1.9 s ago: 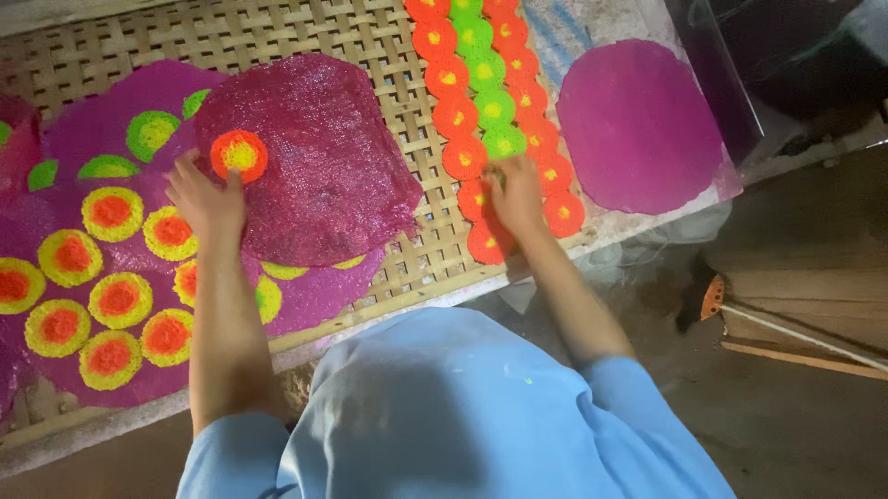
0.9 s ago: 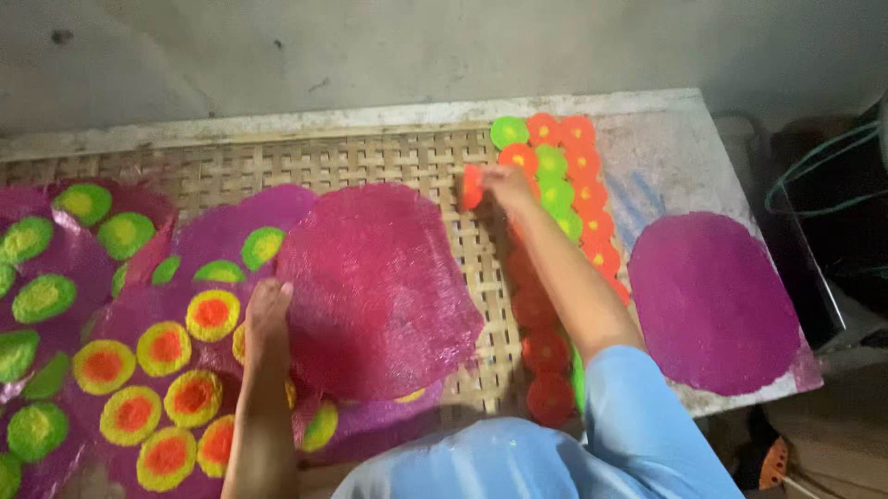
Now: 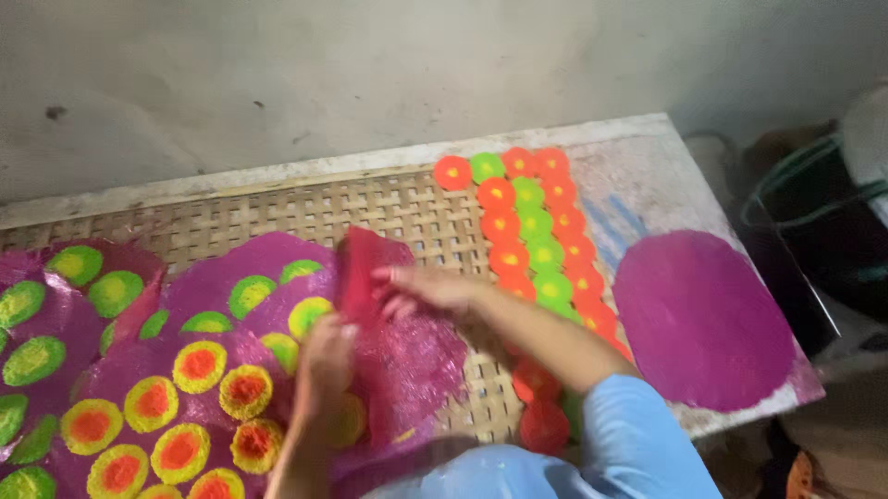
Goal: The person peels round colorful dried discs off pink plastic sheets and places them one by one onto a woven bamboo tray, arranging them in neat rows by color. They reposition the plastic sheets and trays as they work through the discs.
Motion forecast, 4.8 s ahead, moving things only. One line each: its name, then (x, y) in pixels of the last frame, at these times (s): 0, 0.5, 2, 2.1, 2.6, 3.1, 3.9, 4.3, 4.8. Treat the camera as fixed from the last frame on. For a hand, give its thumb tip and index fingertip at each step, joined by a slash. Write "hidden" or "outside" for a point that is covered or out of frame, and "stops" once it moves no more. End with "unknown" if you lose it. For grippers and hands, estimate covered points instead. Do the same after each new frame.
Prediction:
dark magenta plastic sheet: (388, 326) (646, 262) (702, 321) stops
yellow disc with green center: hidden (366, 324) (466, 221) (468, 206) (457, 199) (466, 203) stops
yellow disc with green center: (311, 317) (311, 317) (327, 319) (328, 321) (356, 291) (473, 237) stops
yellow disc with green center: hidden (331, 371) (331, 371) (331, 371) (331, 371) (331, 371) (473, 310) (475, 263) (480, 266)
yellow disc with green center: hidden (387, 364) (387, 364) (387, 364) (387, 364) (387, 364) (359, 365) (346, 366) (463, 330)
left hand: (349, 331)/(354, 328) (402, 394)/(391, 368) (319, 323)/(306, 309) (320, 321)/(307, 306) (357, 291)/(345, 279) (393, 374)/(389, 336) (375, 374)/(359, 341) (340, 366)/(330, 351) (417, 402)/(412, 367)
right hand: (398, 278)/(382, 282) (720, 293)/(729, 275) (473, 211)/(473, 211) (472, 200)/(479, 193) (455, 207)/(467, 184) (482, 238)/(483, 221) (480, 303)/(474, 295) (489, 258)/(490, 240) (469, 332)/(463, 324)

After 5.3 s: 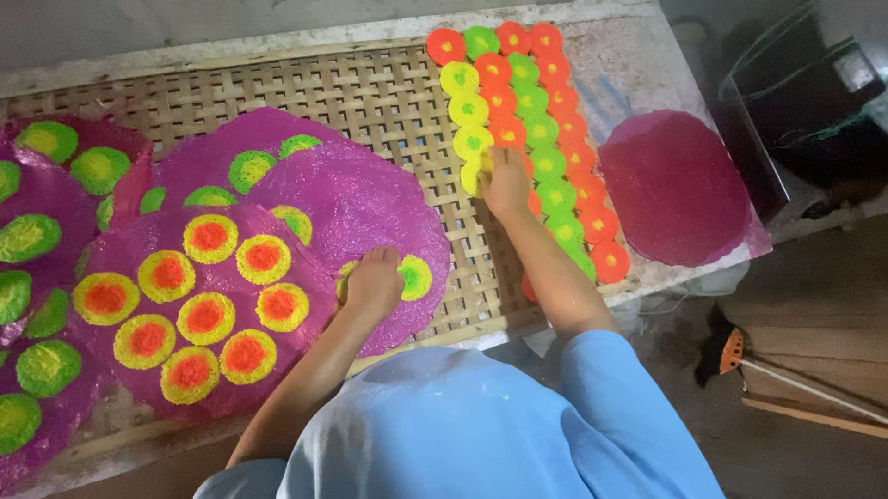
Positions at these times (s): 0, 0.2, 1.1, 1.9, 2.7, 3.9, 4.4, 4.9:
pink plastic sheet with yellow-orange discs: (203, 310) (203, 310) (203, 310) (203, 310) (203, 310) (345, 267) (337, 260) outside
yellow disc with green center: (411, 277) (418, 277) (491, 212) stops
yellow disc with green center: (348, 281) (348, 281) (385, 288) (498, 249) (502, 254) hidden hidden hidden
yellow disc with green center: (335, 327) (335, 327) (335, 327) (335, 327) (507, 301) hidden hidden hidden
left hand: (395, 275)/(393, 260) (425, 283)/(413, 271) (389, 293)/(380, 286) (318, 328)/(323, 303) (397, 335)/(392, 311) (249, 309)/(204, 288) (222, 257)/(227, 254) outside
right hand: (483, 173)/(490, 151) (459, 237)/(464, 240) (474, 228)/(483, 225) (507, 257)/(514, 230) (517, 301)/(523, 279) (431, 218)/(434, 209) (389, 192)/(390, 188) (247, 156)/(245, 141)

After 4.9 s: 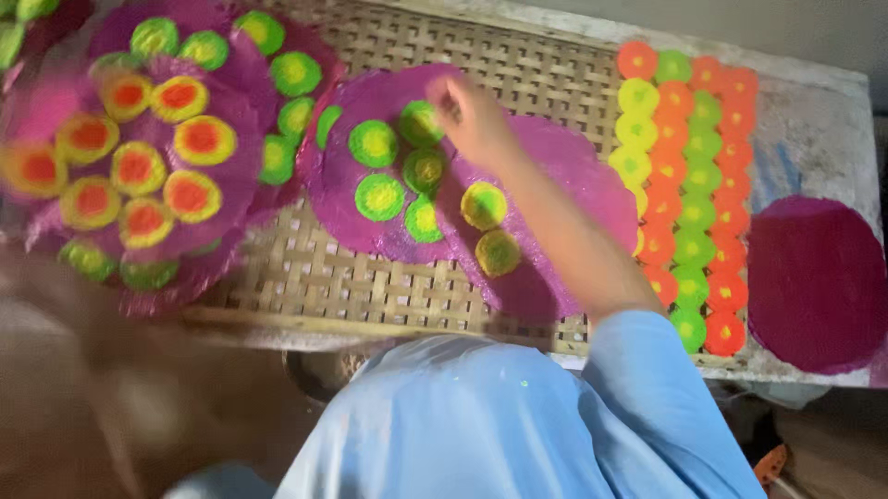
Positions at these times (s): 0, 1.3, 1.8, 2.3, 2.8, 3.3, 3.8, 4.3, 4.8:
pink plastic sheet: (541, 222) (586, 155) (538, 165) (511, 169) (513, 152) (487, 183) (479, 195) (656, 190) (863, 264)
pink plastic sheet with yellow-orange discs: (136, 164) (159, 182) stops
yellow disc with green center: (483, 205) (589, 75) (584, 83) (586, 76) (608, 64) stops
yellow disc with green center: (497, 252) (497, 252) (497, 252) (497, 252) (501, 203) (594, 109) (603, 93) stops
left hand: (86, 192)/(61, 176) (447, 217)/(442, 212) (392, 204)/(395, 198) (403, 251)/(395, 244) (450, 229)/(452, 222) (397, 228)/(396, 206) (398, 227)/(400, 218) (486, 239)/(491, 213) (437, 264)/(435, 250)
right hand: (427, 123)/(431, 108) (605, 70)/(621, 56) (638, 85)/(652, 76) (600, 79)/(611, 65) (496, 216)/(488, 208) (597, 117)/(602, 99) (593, 102)/(604, 84) (740, 189)/(745, 171) (851, 316)/(871, 313)

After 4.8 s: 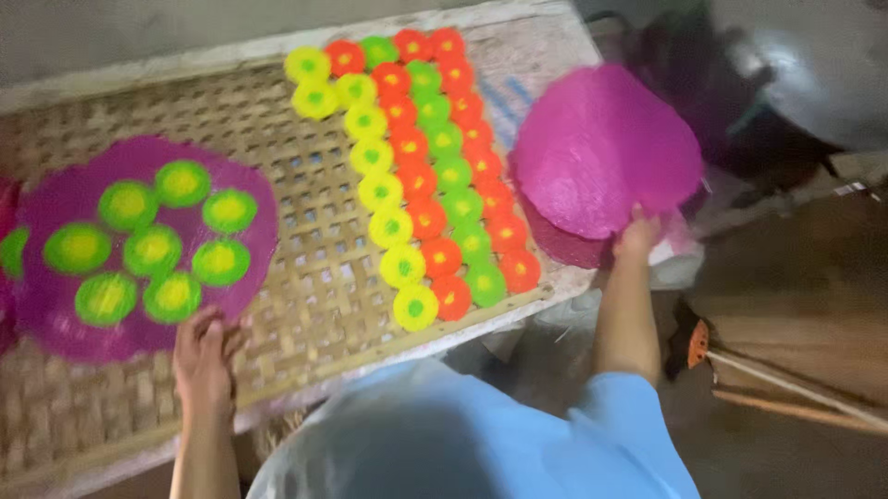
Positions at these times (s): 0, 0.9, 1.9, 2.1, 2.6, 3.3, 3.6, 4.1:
pink plastic sheet: (606, 152) (601, 187) stops
pink plastic sheet: (146, 249) (189, 232) (155, 269) stops
green disc with yellow center: (229, 211) hidden (342, 133) stops
green disc with yellow center: (182, 183) (182, 183) (208, 204) (250, 211) (353, 170) stops
green disc with yellow center: (128, 205) (128, 205) (128, 205) (128, 205) (160, 231) (363, 209) (351, 205) (367, 206)
green disc with yellow center: (221, 262) (221, 262) (221, 262) (221, 262) (221, 262) (221, 262) (231, 281) (358, 254)
left hand: (216, 323)/(214, 309) (114, 315)/(49, 300) (212, 214)/(190, 192) (253, 229)/(236, 204) (156, 229)/(133, 213) (244, 291)/(242, 260) (249, 288)/(240, 270) (189, 267)/(163, 238)
right hand: (637, 197)/(652, 187) (247, 209)/(255, 193) (301, 158)/(299, 141) (285, 207)/(280, 204) (369, 170)/(367, 144) (371, 207)/(372, 188) (355, 210)/(358, 190) (375, 253)/(375, 235)

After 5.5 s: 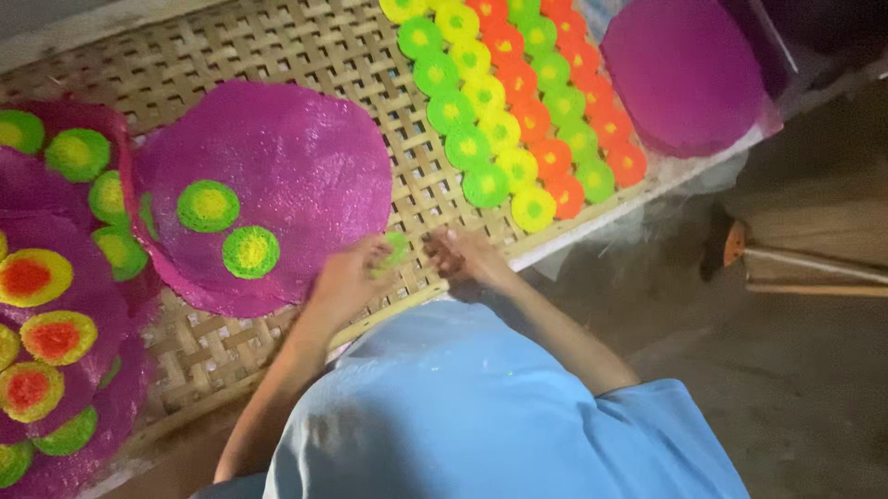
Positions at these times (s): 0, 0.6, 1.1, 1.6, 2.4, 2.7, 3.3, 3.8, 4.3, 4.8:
pink plastic sheet: (264, 194) (264, 194) (264, 194) (264, 194) (264, 194) (264, 194) (272, 188) (600, 14) (673, 54) (673, 54)
green disc with yellow center: (390, 252) (496, 225) (492, 218) stops
green disc with yellow center: (251, 252) (253, 256) (342, 225) outside outside stops
green disc with yellow center: (208, 205) (208, 205) (208, 205) (228, 217) (327, 109) (364, 20) outside stops
green disc with yellow center: hidden hidden hidden hidden hidden hidden hidden (220, 134) (220, 134) (284, 98)
left hand: (389, 276)/(383, 253) (251, 261)/(223, 244) (339, 245)/(314, 222) (217, 218)/(187, 212) (290, 158)/(275, 150) (286, 193)/(273, 178) (248, 229)/(235, 221) (238, 256)/(226, 245) (255, 220)/(238, 213) (212, 128)/(180, 119)
right hand: (462, 230)/(458, 218) (508, 242)/(512, 202) (368, 226)/(354, 227) outside (335, 101)/(324, 96) (376, 20)/outside (341, 97)/(343, 88) (715, 42)/(719, 38) (714, 126)/(725, 132) (387, 110)/(384, 94)

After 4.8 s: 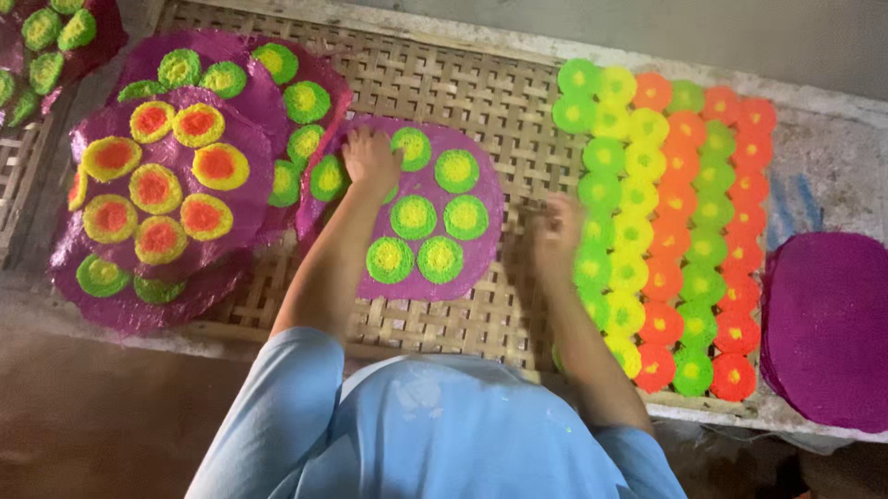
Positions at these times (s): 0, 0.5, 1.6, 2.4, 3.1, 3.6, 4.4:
green disc with yellow center: (472, 166) (527, 164) (575, 156) stops
green disc with yellow center: (409, 148) (409, 148) (561, 198) (571, 193) stops
green disc with yellow center: (457, 171) (457, 171) (457, 171) (549, 240) (563, 230) stops
green disc with yellow center: (412, 216) (412, 216) (412, 216) (412, 216) (429, 230) (548, 264) (557, 266)
green disc with yellow center: (465, 218) (465, 218) (465, 218) (465, 218) (465, 218) (465, 218) (547, 383)
left hand: (402, 151)/(385, 133) (471, 189)/(464, 158) (468, 233)/(472, 205) (430, 235)/(427, 201) (427, 236)/(421, 221) (442, 266)/(445, 237) (387, 263)/(383, 230)
right hand: (544, 219)/(551, 206) (532, 168)/(530, 158) (566, 197)/(577, 179) (547, 243)/(553, 224) (478, 265)/(470, 254) (550, 264)/(558, 240) (549, 313)/(563, 287)

